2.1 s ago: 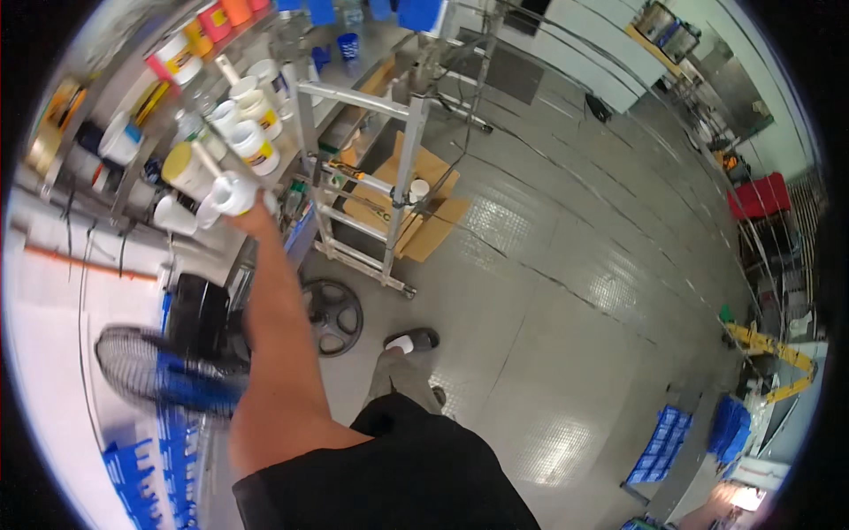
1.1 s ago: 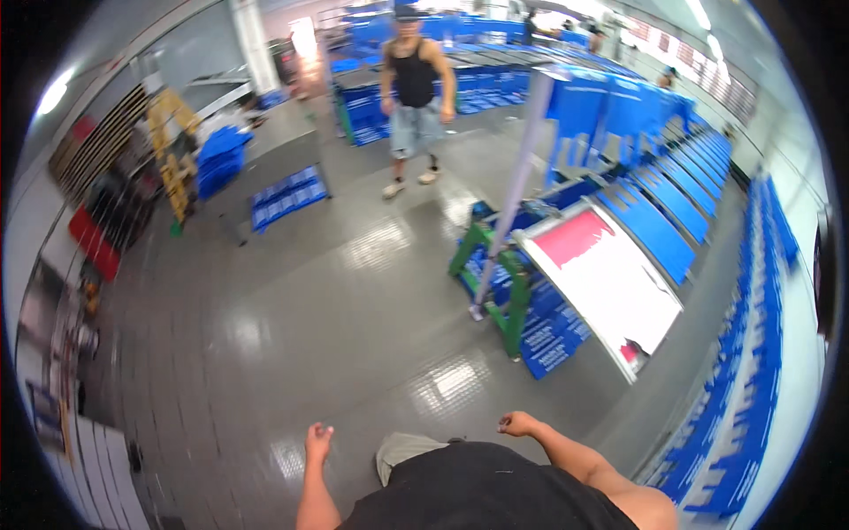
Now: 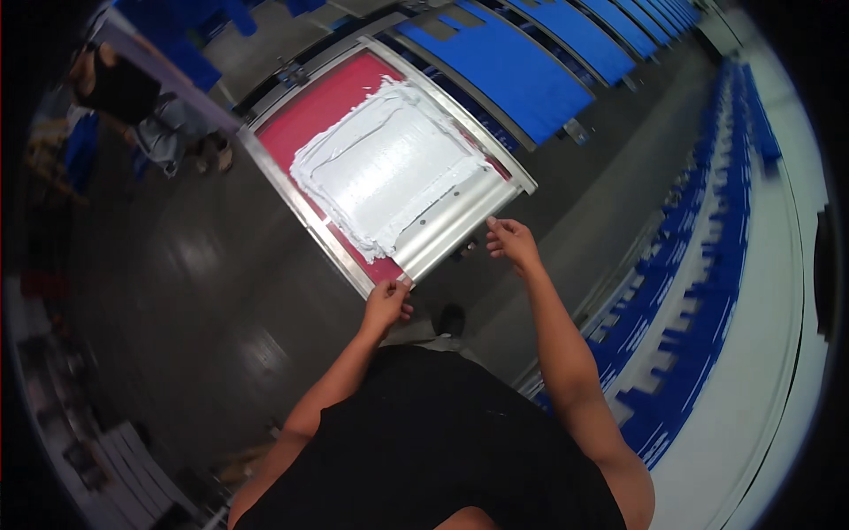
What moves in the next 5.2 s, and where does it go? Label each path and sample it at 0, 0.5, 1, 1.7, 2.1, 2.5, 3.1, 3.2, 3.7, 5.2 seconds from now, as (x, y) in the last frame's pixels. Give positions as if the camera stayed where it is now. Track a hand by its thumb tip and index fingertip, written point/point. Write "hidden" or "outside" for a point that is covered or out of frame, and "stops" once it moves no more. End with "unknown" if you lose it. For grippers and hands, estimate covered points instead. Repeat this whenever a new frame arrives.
aluminium squeegee: (454, 223) (460, 208) (361, 103) (351, 128) (443, 212) (368, 142) (378, 160) (405, 184) (433, 209) (396, 176)
left hand: (408, 281)/(407, 292) (424, 264)/(426, 274) (473, 266)/(475, 278) (477, 256)/(486, 265) (480, 254)/(489, 260) (477, 265)/(473, 284) (342, 205)/(335, 186) (369, 229)/(362, 213) (393, 254)/(383, 238) (357, 216)/(344, 205)
right hand: (489, 223)/(490, 230) (494, 198)/(494, 204) (398, 99)/(386, 93) (370, 114)/(353, 121) (456, 198)/(442, 198) (385, 135)/(371, 134) (425, 128)/(410, 125) (449, 149)/(434, 146) (487, 164)/(470, 162) (450, 138)/(434, 139)

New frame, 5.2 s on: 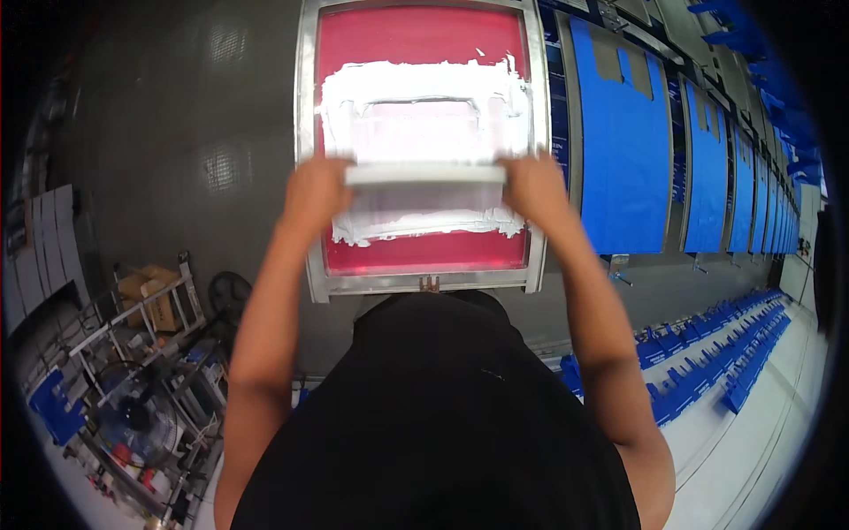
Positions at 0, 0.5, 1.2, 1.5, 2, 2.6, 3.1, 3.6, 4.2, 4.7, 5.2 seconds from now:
aluminium squeegee: (426, 174) (425, 130) (431, 236) (427, 110) (416, 48) (416, 71) (440, 230) (427, 113) (430, 236) (427, 220) (431, 244)
left hand: (353, 186)/(350, 163) (360, 153)/(356, 131) (351, 236)/(360, 215) (358, 127)/(360, 108) (395, 259)/(384, 263) (441, 304)/(441, 322) (437, 292)/(435, 309) (428, 278)/(407, 273) (361, 249)/(362, 226) (359, 234)/(366, 214) (360, 251)/(367, 228)
right hand: (512, 183)/(497, 166) (511, 149)/(496, 130) (516, 233)/(497, 212) (507, 129)/(494, 113) (504, 55)/(487, 36) (472, 88)/(448, 68) (485, 234)/(470, 225) (458, 113)/(448, 103) (510, 230)/(496, 217) (504, 223)/(490, 207) (506, 238)/(491, 221)

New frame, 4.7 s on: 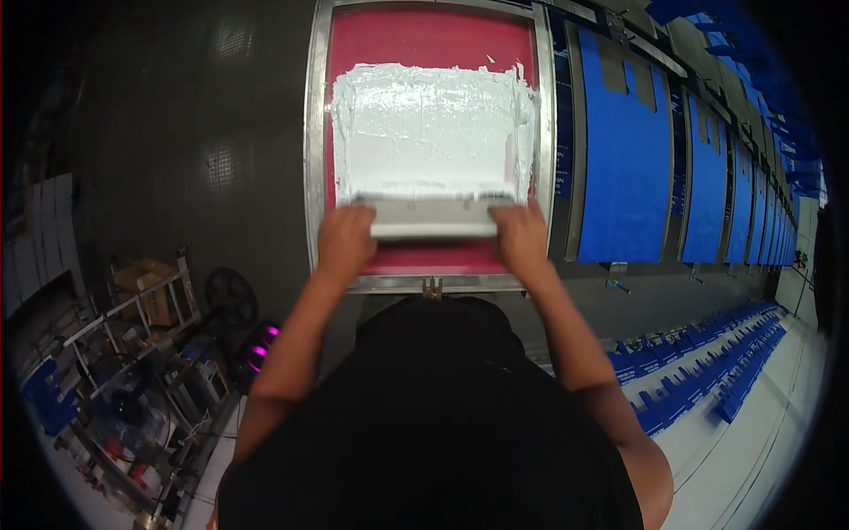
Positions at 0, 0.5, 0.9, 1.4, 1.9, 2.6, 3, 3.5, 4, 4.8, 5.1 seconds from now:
aluminium squeegee: (432, 220) (436, 244) (431, 143) (434, 111) (432, 95) (417, 57) (434, 175) (451, 226) (451, 182) (504, 203) (499, 195)
red printing screen with aluminium frame: (431, 140) (431, 140) (431, 140) (431, 140) (431, 140) (428, 138) (431, 138) (426, 135) (451, 143) (488, 154) (486, 156)
left hand: (364, 232)/(372, 212) (364, 249)/(373, 226) (367, 161)/(361, 139) (375, 134)/(366, 114) (371, 111)/(367, 93) (438, 300)/(438, 312) (446, 296)/(444, 315) (429, 290)/(422, 300) (297, 207)/(290, 198) (350, 219)/(341, 206) (348, 217)/(339, 203)
right hand: (508, 226)/(495, 210) (509, 240)/(496, 224) (511, 159)/(496, 142) (513, 136)/(498, 118) (508, 112)/(491, 97) (487, 65)/(464, 46) (492, 186)/(469, 162) (516, 234)/(519, 210) (522, 192)/(523, 179) (583, 218)/(584, 200) (581, 210)/(582, 191)

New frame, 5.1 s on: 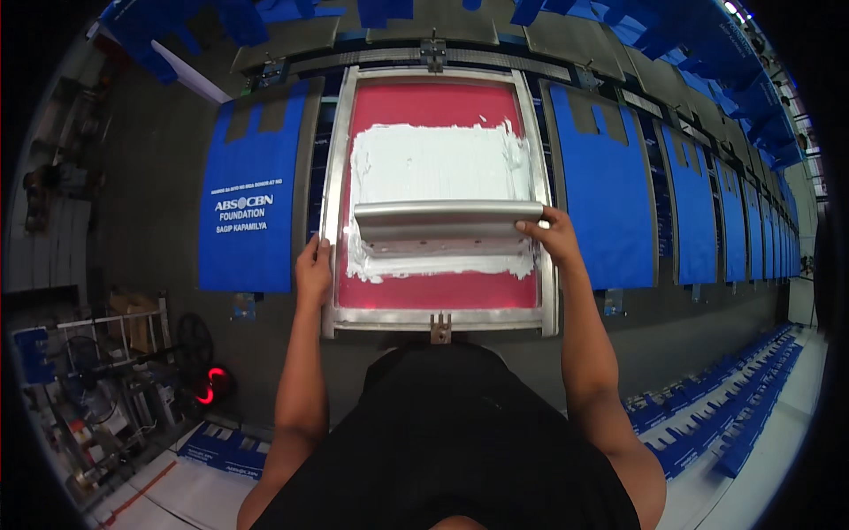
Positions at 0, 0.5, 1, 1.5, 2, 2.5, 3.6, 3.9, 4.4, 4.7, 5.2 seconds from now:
aluminium squeegee: (448, 223) (448, 220) (454, 243) (442, 166) (444, 277) (442, 220) (446, 191) (441, 273) (442, 263) (441, 167) (432, 127)
left hand: (325, 242)/(321, 233) (330, 237)/(327, 230) (348, 250)/(330, 231) (377, 177)/(375, 164) (381, 288)/(383, 269) (380, 233)/(383, 217) (382, 220)/(386, 205) (374, 270)/(381, 252) (375, 261)/(382, 244) (385, 178)/(384, 165) (430, 319)/(416, 328)
right hand: (520, 227)/(522, 214) (515, 226)/(519, 214) (520, 246)/(521, 230) (515, 178)/(504, 165) (520, 279)/(507, 263) (511, 229)/(498, 213) (512, 217)/(498, 202) (513, 267)/(499, 255) (514, 262)/(500, 246) (508, 184)/(496, 170) (500, 130)/(489, 115)

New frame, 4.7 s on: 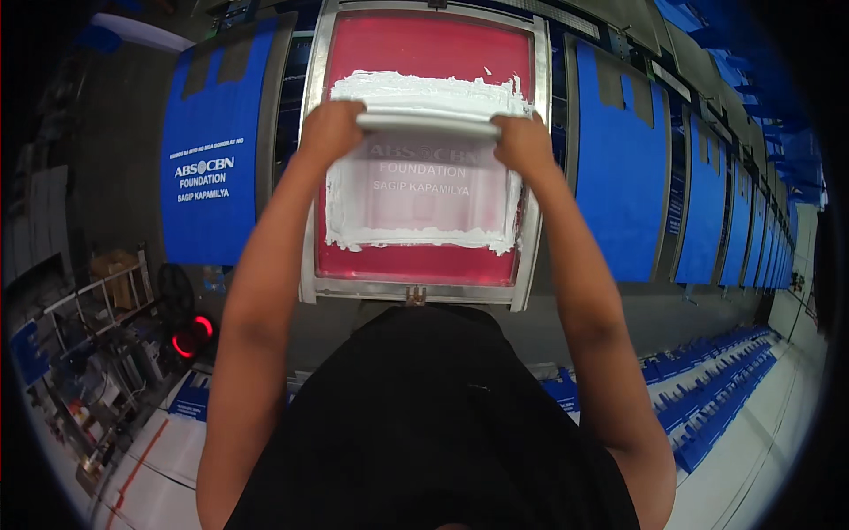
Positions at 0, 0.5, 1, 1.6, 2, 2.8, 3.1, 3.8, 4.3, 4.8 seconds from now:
aluminium squeegee: (430, 123) (423, 72) (421, 94) (422, 229) (428, 192) (520, 215) (516, 212) (512, 201) (510, 212) (527, 202)
red printing screen with aluminium frame: (426, 151) (426, 151) (423, 153) (416, 152) (414, 150) (507, 173) (501, 172) (498, 177) (499, 166) (511, 171)
left hand: (361, 134)/(361, 118) (406, 295)/(392, 300) (425, 312)/(424, 328) (420, 300)/(407, 318) (298, 212)/(291, 205) (393, 225)/(381, 211) (387, 224)/(373, 213) (388, 212)/(376, 201) (395, 213)/(377, 201) (465, 196)/(464, 186)
right hand: (507, 150)/(495, 130) (506, 86)/(494, 65) (479, 109)/(460, 88) (504, 244)/(505, 222) (509, 205)/(509, 192) (584, 231)/(583, 216) (579, 223)/(578, 210) (575, 217)/(574, 201) (573, 225)/(573, 209) (587, 219)/(576, 204)

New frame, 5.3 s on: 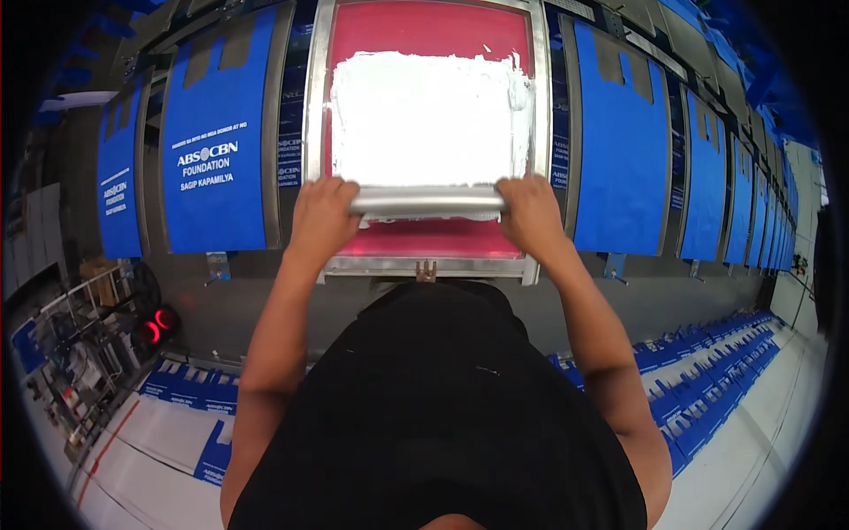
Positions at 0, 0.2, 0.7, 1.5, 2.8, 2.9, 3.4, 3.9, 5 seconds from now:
aluminium squeegee: (428, 201) (432, 228) (430, 102) (429, 188) (432, 190) (431, 119) (423, 45) (425, 53) (430, 88)
left hand: (354, 214)/(355, 195) (361, 241)/(363, 222) (366, 117)/(361, 102) (353, 194)/(357, 175) (362, 193)/(365, 177) (365, 130)/(361, 119) (393, 240)/(377, 235) (437, 289)/(435, 305) (428, 284)/(421, 295)
right hand: (513, 209)/(502, 193) (513, 235)/(500, 218) (506, 122)/(496, 108) (515, 199)/(496, 179) (512, 196)/(497, 178) (510, 140)/(496, 123) (512, 57)/(496, 41) (480, 65)/(461, 45) (471, 88)/(459, 79)

